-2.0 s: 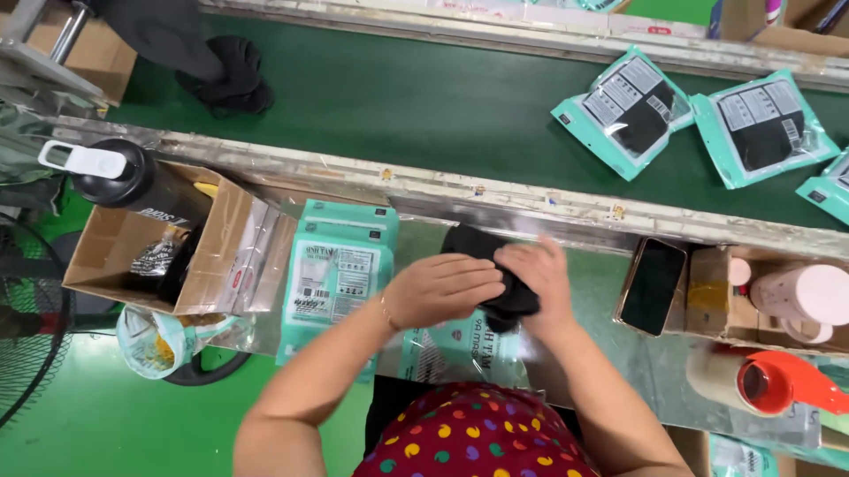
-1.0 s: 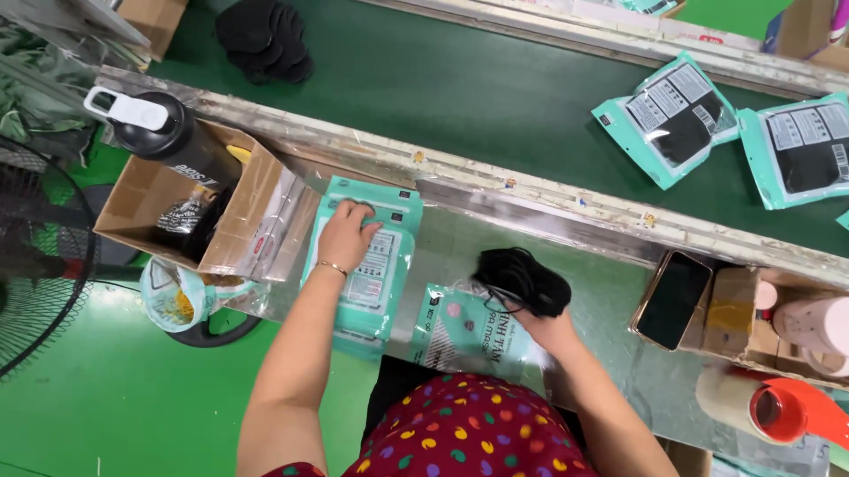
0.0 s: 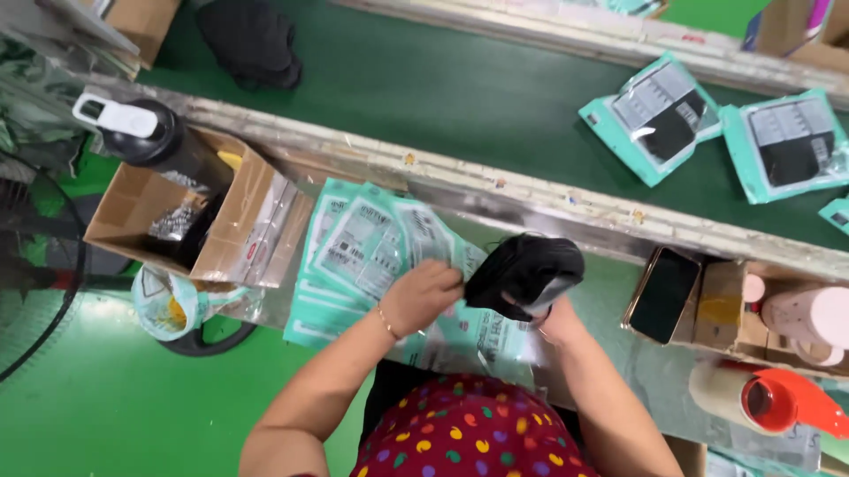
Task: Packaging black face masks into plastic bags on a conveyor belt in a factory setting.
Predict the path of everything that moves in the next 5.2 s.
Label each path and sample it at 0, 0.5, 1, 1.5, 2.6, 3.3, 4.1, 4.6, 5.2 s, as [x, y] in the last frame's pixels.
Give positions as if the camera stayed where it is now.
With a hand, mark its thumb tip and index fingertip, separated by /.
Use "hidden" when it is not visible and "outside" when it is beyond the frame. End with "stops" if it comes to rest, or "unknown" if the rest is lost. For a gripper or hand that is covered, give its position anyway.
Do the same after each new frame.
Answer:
stack of black face masks: [525, 274] [499, 290] [466, 330] [467, 334] [689, 133] stops
stack of black face masks: [252, 42] [252, 42] [252, 42] [252, 42] [342, 60] [369, 73] [519, 286] [512, 295] [548, 271]
teal plastic mask bag: [432, 252] [461, 321] [468, 328] [477, 329] [688, 127] stops
teal plastic mask bag: [362, 245] [362, 245] [362, 245] [362, 245] [362, 245] [362, 245] [362, 245] [384, 257] [436, 257]
left hand: [447, 299]/[459, 289] [461, 275]/[455, 266] [478, 287]/[476, 283] [485, 300]/[480, 294] [376, 101]/[359, 72] [400, 117]/[389, 96] [493, 320]/[499, 244] [398, 218]/[393, 206] [451, 280]/[462, 273]
right hand: [505, 301]/[506, 280] [480, 315]/[477, 292] [478, 335]/[477, 325] [490, 306]/[490, 301] [513, 292]/[515, 281] [514, 290]/[515, 280] [502, 319]/[521, 282] [508, 305]/[505, 281] [521, 289]/[527, 267]

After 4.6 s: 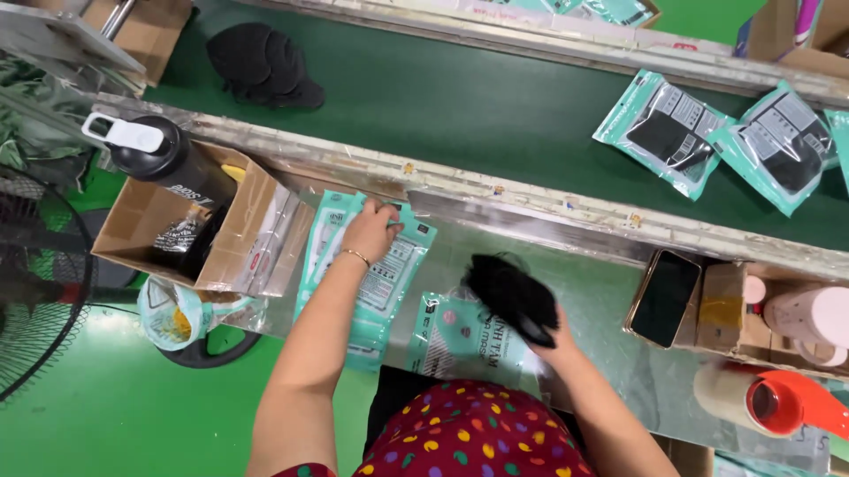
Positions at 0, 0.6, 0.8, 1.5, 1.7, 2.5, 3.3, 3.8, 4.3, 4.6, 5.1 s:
stack of black face masks: [512, 298] [544, 273] [535, 291] [536, 290] [556, 277] [497, 317] [507, 312] [497, 311] [507, 252] [637, 131] [637, 131]
stack of black face masks: [263, 66] [263, 66] [263, 66] [263, 66] [263, 66] [263, 66] [263, 66] [263, 66] [263, 66] [352, 73] [492, 195]
teal plastic mask bag: [385, 262] [433, 257] [438, 252] [456, 261] [457, 269] [442, 336] [512, 309] [500, 309] [511, 255] [627, 118] [627, 118]
left hand: [399, 225]/[394, 214] [451, 285]/[461, 278] [456, 271]/[463, 260] [461, 290]/[478, 280] [474, 306]/[486, 297] [473, 277]/[464, 277] [487, 287]/[478, 277] [486, 298]/[481, 291] [429, 211]/[424, 193] [397, 134]/[351, 67] [447, 226]/[471, 216]
right hand: [508, 308]/[505, 285] [521, 293]/[527, 271] [509, 315]/[520, 275] [507, 309]/[509, 290] [515, 287]/[518, 275] [484, 332]/[479, 299] [502, 306]/[505, 284] [491, 302]/[489, 296] [553, 276]/[546, 273] [520, 296]/[525, 287] [514, 287]/[547, 248]

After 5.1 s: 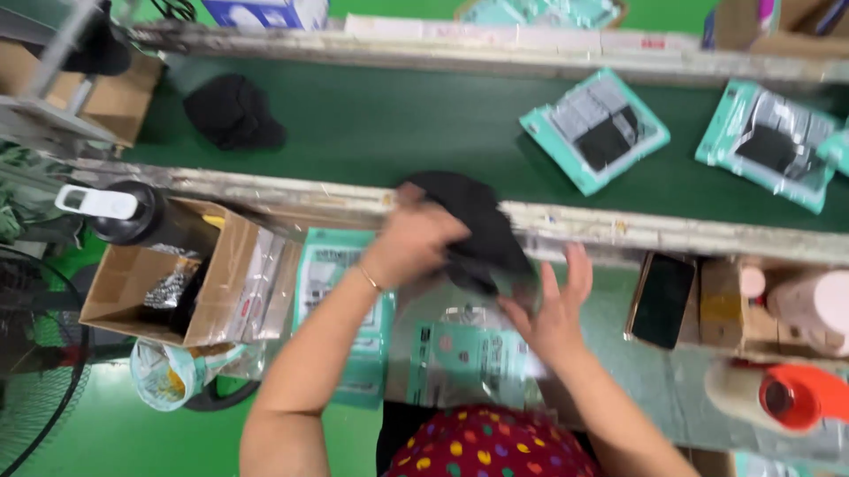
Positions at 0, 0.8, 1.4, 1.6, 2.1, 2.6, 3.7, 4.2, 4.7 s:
stack of black face masks: [467, 228] [490, 302] [500, 298] [501, 303] [524, 276] [504, 306] [472, 355] [473, 352] [482, 285]
teal plastic mask bag: [338, 281] [338, 281] [353, 276] [351, 276] [422, 266] [460, 317] [471, 347] [475, 348] [491, 282]
left hand: [435, 247]/[458, 235] [468, 333]/[462, 263] [356, 235]/[351, 226] [360, 236]/[350, 231] [453, 302]/[453, 297] [461, 289]/[457, 283] [476, 314]/[475, 307] [471, 313]/[466, 303] [423, 252]/[415, 236]
right hand: [511, 302]/[538, 262] [486, 331]/[520, 260] [497, 315]/[494, 300] [508, 312]/[514, 275] [508, 290]/[505, 276] [479, 335]/[474, 314] [483, 324]/[479, 306] [487, 321]/[491, 315] [529, 295]/[531, 294]

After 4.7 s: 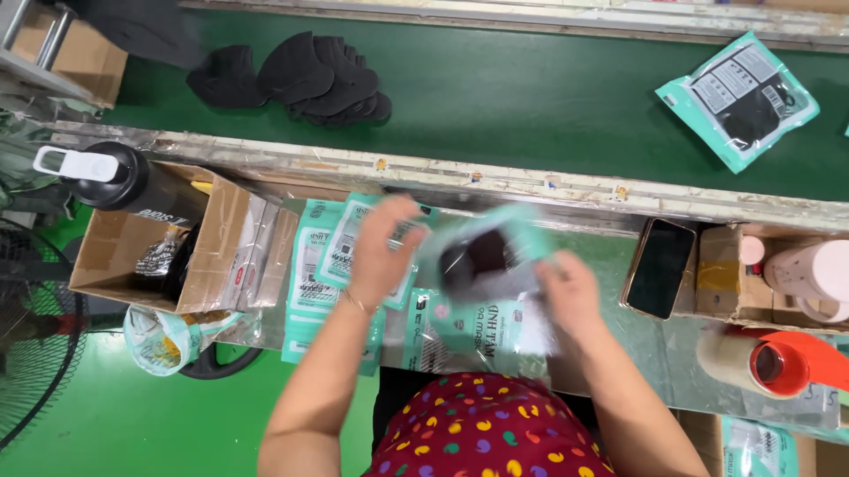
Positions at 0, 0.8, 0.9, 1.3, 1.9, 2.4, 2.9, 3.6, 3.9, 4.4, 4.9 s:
stack of black face masks: [478, 260] [633, 108] stops
stack of black face masks: [322, 80] [406, 132] [488, 230] [501, 287] [519, 283] [514, 283] [527, 268] [470, 288] [463, 297] [466, 329] [457, 315]
teal plastic mask bag: [488, 257] [631, 97] stops
teal plastic mask bag: [365, 248] [365, 248] [365, 248] [365, 248] [376, 246] [389, 247] [430, 260] [462, 303] [467, 297] [473, 325] [467, 310]
left hand: [420, 229]/[411, 212] [403, 172]/[412, 152] [447, 253]/[471, 232] [484, 331]/[472, 250] [406, 221]/[405, 209] [433, 251]/[438, 240] [474, 285]/[477, 270] [463, 264]/[460, 263] [467, 258]/[462, 252] [483, 288]/[481, 282] [467, 277]/[462, 273]
right hand: [529, 273]/[531, 272] [502, 280]/[522, 247] [503, 279]/[525, 242] [493, 313]/[511, 256] [512, 303]/[512, 284] [501, 303]/[499, 285] [493, 292]/[492, 271] [488, 313]/[486, 306] [496, 312]/[489, 301] [493, 296]/[492, 293] [496, 298]/[505, 293]

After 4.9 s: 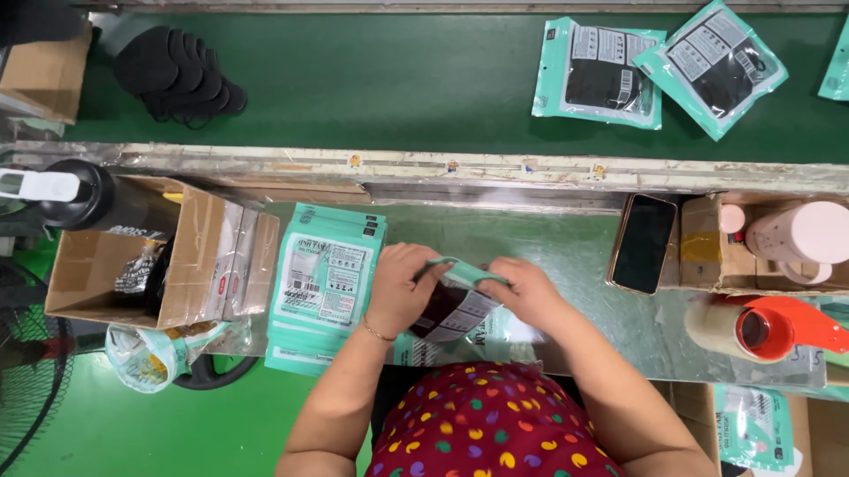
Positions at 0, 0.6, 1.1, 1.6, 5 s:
stack of black face masks: [444, 307] [808, 95] stops
teal plastic mask bag: [454, 302] [801, 77] stops
teal plastic mask bag: [325, 274] [324, 262] [335, 238] stops
left hand: [449, 269]/[444, 266] [336, 279]/[303, 246] [390, 389]/[389, 379] [410, 368]/[404, 351] [450, 282]/[442, 264]
right hand: [481, 288]/[490, 283] [494, 273]/[496, 259] [586, 406]/[582, 390] [574, 386]/[578, 386] [844, 281]/outside

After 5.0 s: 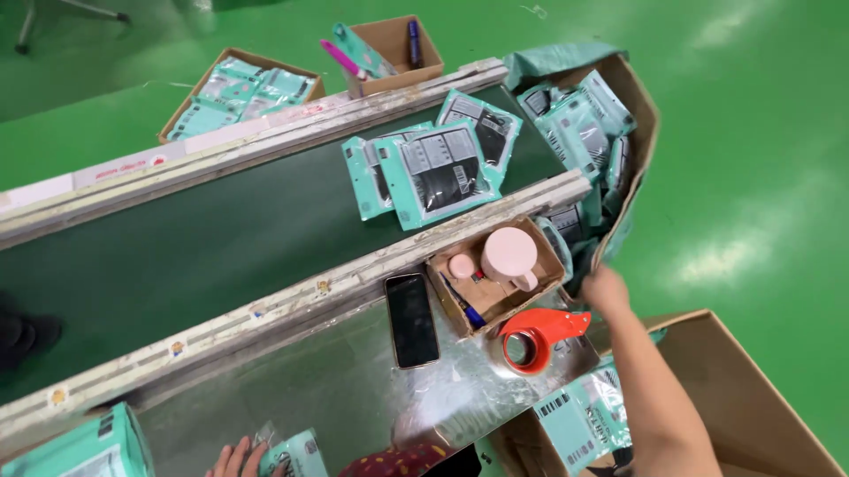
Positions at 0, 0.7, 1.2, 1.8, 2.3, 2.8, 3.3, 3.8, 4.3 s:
stack of black face masks: [20, 337] [20, 337] [20, 337] [152, 385] [274, 459] [331, 423] [308, 439] [319, 435] [327, 431]
teal plastic mask bag: [82, 453] [82, 453] [82, 453] [82, 453] [82, 453] [82, 453] outside outside outside
large lined cardboard box of packaged masks: [590, 156] [574, 183] hidden hidden hidden hidden hidden hidden hidden
left hand: [279, 459]/[261, 446] outside/[268, 448] [124, 434]/[64, 422] [138, 435]/[132, 397] outside/[220, 449] outside/[75, 475] [113, 469]/[97, 472] [103, 459]/[80, 460] [99, 463]/[77, 473]
right hand: [591, 278]/[597, 275] [619, 294]/[637, 272] [300, 462]/[288, 436] [251, 452]/[240, 402] outside/[281, 418] [329, 442]/[314, 425] [302, 452]/[289, 431] [311, 449]/[318, 436] [312, 438]/[317, 424]

